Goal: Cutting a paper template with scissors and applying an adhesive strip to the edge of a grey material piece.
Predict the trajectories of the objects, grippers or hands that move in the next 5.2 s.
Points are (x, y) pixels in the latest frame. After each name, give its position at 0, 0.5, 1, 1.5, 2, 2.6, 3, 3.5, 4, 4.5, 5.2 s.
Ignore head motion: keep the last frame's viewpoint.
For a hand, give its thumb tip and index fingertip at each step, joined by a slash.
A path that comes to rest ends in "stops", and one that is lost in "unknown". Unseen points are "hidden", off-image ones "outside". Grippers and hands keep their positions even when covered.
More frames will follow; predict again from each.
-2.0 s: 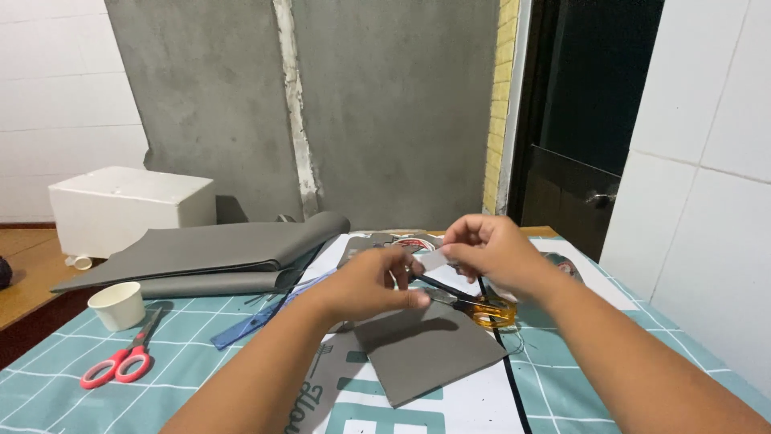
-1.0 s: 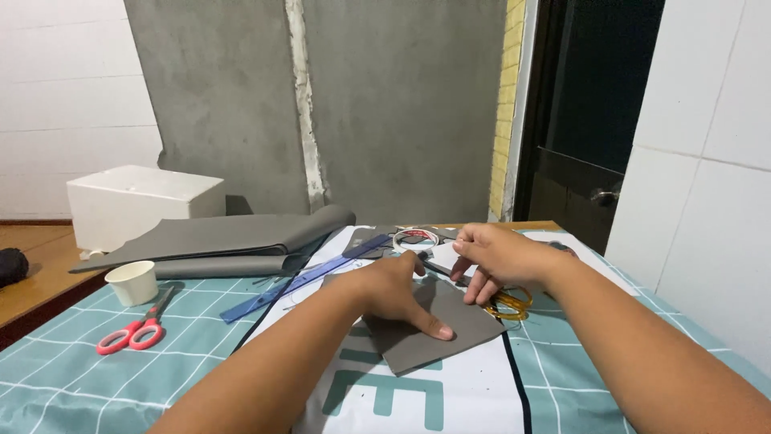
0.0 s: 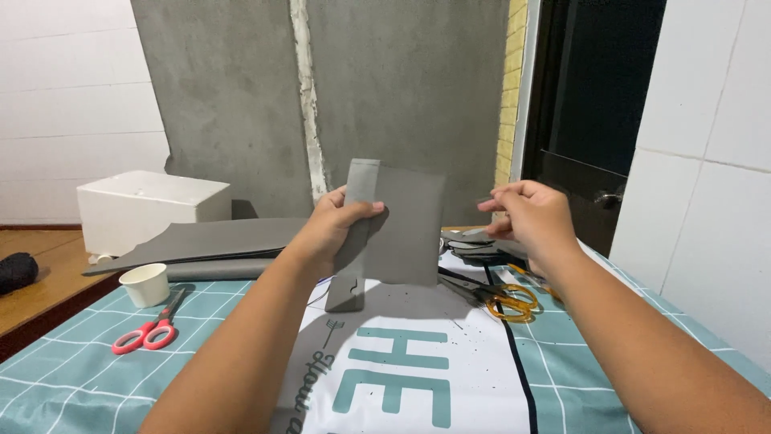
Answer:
grey rectangular leather-like piece: (394, 223) (407, 229) (401, 229) (413, 234) (410, 241) (383, 220) (377, 200) (402, 227) (425, 236) (430, 227) (443, 229)
small blue-backed sandpaper strip: (485, 201) (476, 204) (496, 254) (490, 307) (490, 307) (490, 303) (481, 302) (448, 233) (458, 219) (444, 220) (473, 202)
left hand: (389, 209)/(384, 195) (398, 222)/(398, 202) (391, 219)/(394, 201) (402, 230)/(408, 223) (407, 228)/(410, 220) (369, 216)/(342, 213) (384, 198)/(362, 192) (405, 226)/(368, 209) (442, 250)/(435, 225) (422, 220)/(427, 212) (424, 227)/(432, 216)
right hand: (499, 196)/(493, 194) (474, 188)/(463, 207) (481, 211)/(487, 244) (473, 205)/(466, 212) (484, 197)/(473, 209) (486, 308)/(501, 297) (487, 307)/(491, 298) (448, 229)/(458, 233) (462, 212)/(464, 216) (445, 215)/(453, 216) (480, 195)/(486, 200)

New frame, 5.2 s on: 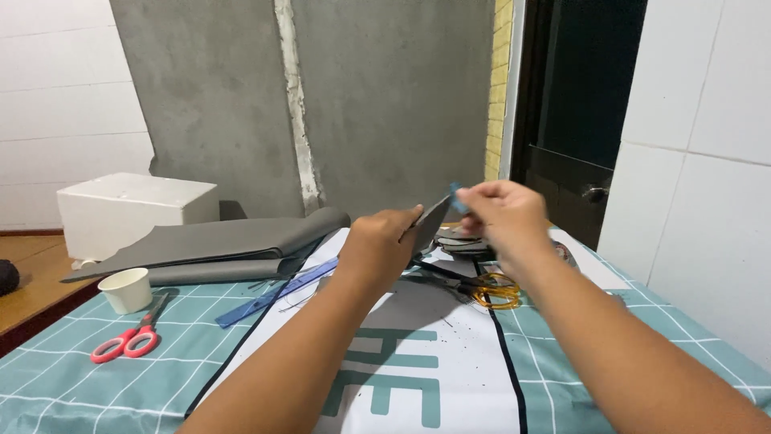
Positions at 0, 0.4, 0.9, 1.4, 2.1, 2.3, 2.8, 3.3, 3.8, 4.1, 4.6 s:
grey rectangular leather-like piece: (428, 227) (432, 227) (423, 245) (418, 246) (423, 224) (419, 243) (430, 233) (431, 234) (422, 243) (425, 240) (427, 239)
small blue-backed sandpaper strip: (458, 199) (468, 192) (503, 177) (488, 184) (470, 184) (424, 216) (458, 199) (452, 197) (423, 215) (433, 212) (445, 207)
left hand: (408, 225)/(417, 214) (409, 226)/(418, 213) (413, 219)/(416, 219) (402, 221)/(404, 222) (411, 218)/(412, 210) (413, 229)/(418, 222) stops
right hand: (464, 191)/(470, 197) (473, 185)/(482, 190) (508, 172)/(512, 179) (495, 175)/(498, 184) (479, 174)/(483, 181) (423, 210)/(435, 213) (462, 192)/(471, 195) (458, 188)/(463, 192) (424, 210)/(435, 211) (438, 202)/(446, 205) (445, 202)/(455, 203)

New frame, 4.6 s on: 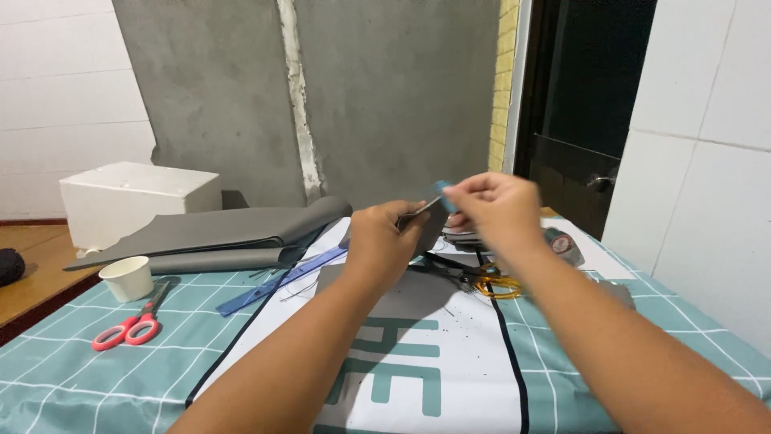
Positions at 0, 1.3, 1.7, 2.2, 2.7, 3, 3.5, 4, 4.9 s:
small blue-backed sandpaper strip: (447, 197) (490, 184) (472, 191) (493, 180) (465, 187) (489, 187) (484, 182) (452, 202) (438, 210)
right hand: (448, 191)/(457, 192) (501, 176)/(506, 177) (474, 184)/(481, 187) (499, 173)/(505, 177) (470, 180)/(477, 181) (498, 182)/(502, 182) (489, 176)/(494, 179) (454, 195)/(461, 196) (438, 204)/(445, 206)

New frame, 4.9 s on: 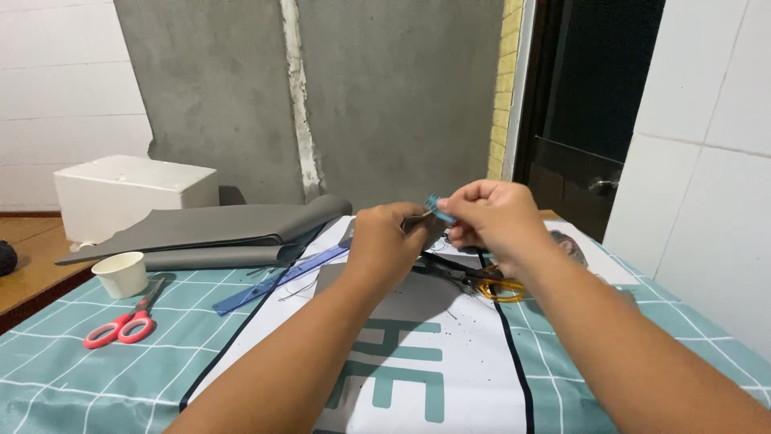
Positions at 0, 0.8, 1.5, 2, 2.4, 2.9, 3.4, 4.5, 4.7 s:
small blue-backed sandpaper strip: (441, 210) (435, 208) (457, 188) (441, 202) (435, 203) (459, 195) (475, 194) (463, 191) (457, 198)
right hand: (441, 204)/(449, 205) (437, 201)/(443, 203) (463, 181)/(466, 185) (441, 195)/(451, 197) (438, 195)/(447, 196) (461, 190)/(470, 190) (481, 185)/(488, 186) (471, 183)/(476, 187) (462, 193)/(470, 193)

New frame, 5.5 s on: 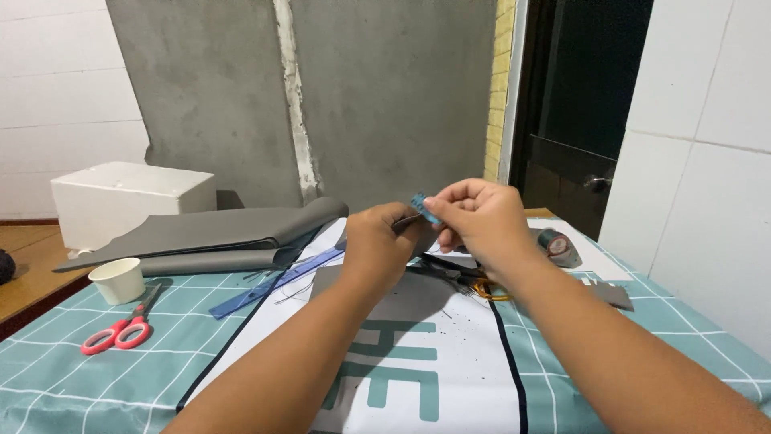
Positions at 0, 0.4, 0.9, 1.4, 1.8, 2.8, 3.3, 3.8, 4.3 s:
small blue-backed sandpaper strip: (425, 209) (435, 203) (432, 205) (510, 191) (516, 202) (448, 207) (464, 196) (460, 200) (444, 208)
right hand: (429, 202)/(434, 202) (439, 194)/(443, 196) (433, 199)/(443, 199) (499, 181)/(489, 188) (491, 203)/(491, 206) (448, 192)/(456, 203) (462, 182)/(467, 193) (461, 187)/(471, 195) (442, 192)/(453, 200)

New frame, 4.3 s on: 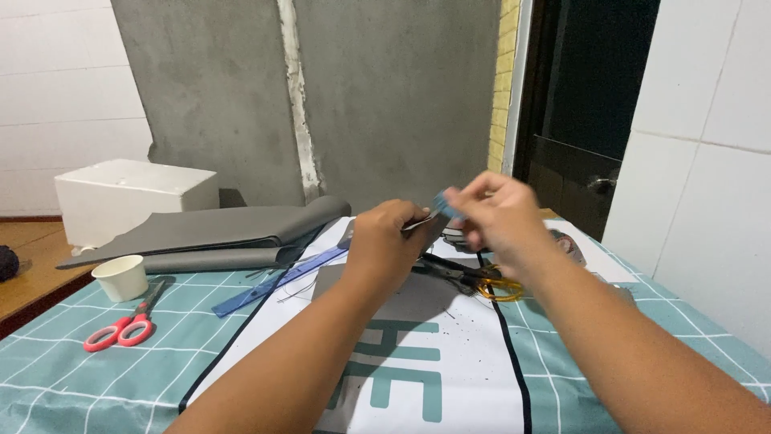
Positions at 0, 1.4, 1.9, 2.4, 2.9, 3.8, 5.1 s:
small blue-backed sandpaper strip: (448, 207) (438, 215) (456, 204) (479, 201) (491, 195) (501, 192) (482, 202)
right hand: (447, 191)/(457, 199) (431, 206)/(450, 212) (451, 195)/(468, 199) (480, 190)/(489, 192) (493, 183)/(503, 187) (502, 180)/(512, 183) (482, 195)/(492, 197)

